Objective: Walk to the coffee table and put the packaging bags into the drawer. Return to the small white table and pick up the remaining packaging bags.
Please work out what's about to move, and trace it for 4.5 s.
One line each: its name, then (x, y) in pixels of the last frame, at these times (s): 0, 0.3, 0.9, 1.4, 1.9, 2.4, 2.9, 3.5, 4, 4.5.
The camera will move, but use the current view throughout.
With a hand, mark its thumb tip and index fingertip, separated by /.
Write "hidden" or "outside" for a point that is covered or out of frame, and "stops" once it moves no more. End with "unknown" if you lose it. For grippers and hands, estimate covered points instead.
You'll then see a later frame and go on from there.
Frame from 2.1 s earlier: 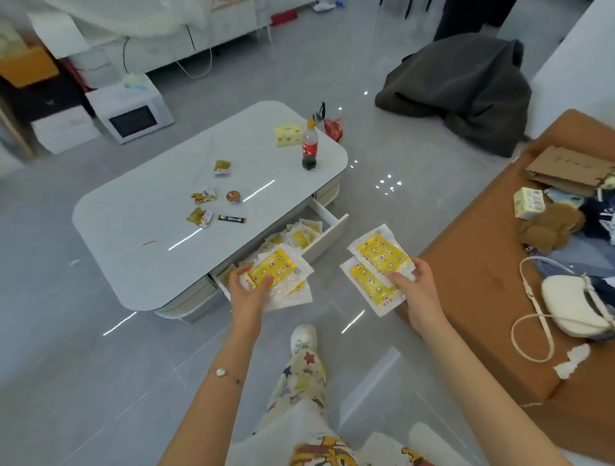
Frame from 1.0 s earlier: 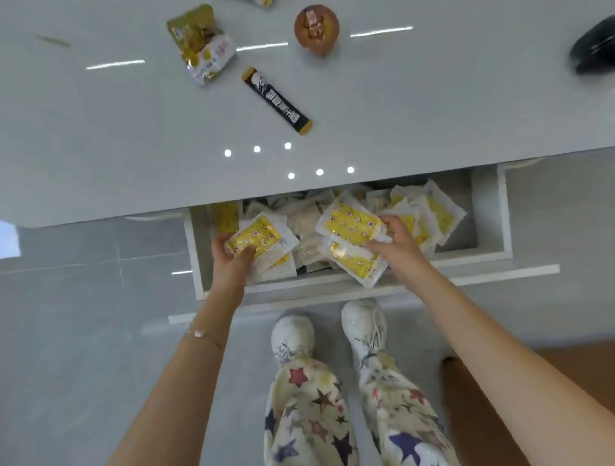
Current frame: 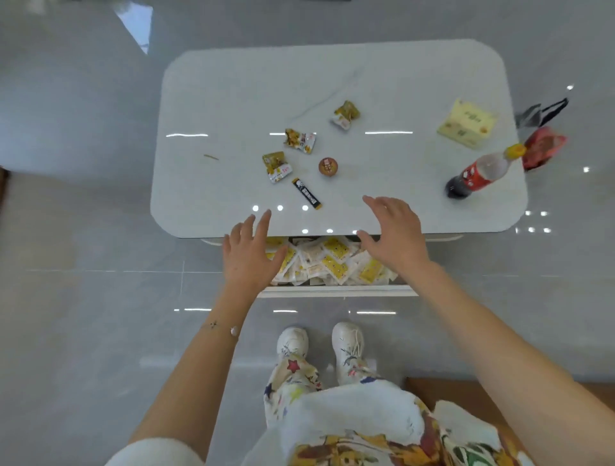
left hand: (285, 243)/(265, 211) (277, 248)/(251, 198) (82, 341)/(16, 293) outside outside outside outside outside outside outside
right hand: (359, 230)/(367, 197) (364, 222)/(366, 170) (188, 271)/(150, 210) outside outside outside outside outside outside outside

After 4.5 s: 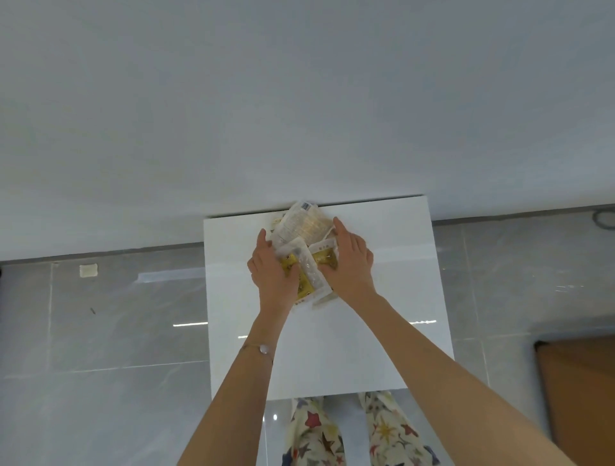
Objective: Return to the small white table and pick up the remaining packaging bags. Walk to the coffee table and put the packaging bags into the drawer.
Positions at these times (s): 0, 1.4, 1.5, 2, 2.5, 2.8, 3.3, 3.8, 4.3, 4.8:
bunch of clear-edged yellow packets: (297, 270) (299, 307) (292, 310) (252, 333) outside outside hidden hidden hidden hidden
bunch of yellow and beige packets: (318, 246) (329, 269) (330, 273) (352, 304) outside hidden hidden hidden hidden hidden
left hand: (295, 264)/(262, 234) (296, 295)/(294, 291) (288, 297)/(282, 297) (239, 332)/(230, 324) outside unknown
right hand: (321, 260)/(340, 219) (331, 276)/(331, 256) (334, 279)/(333, 259) (360, 305)/(359, 279) outside/(246, 457) unknown

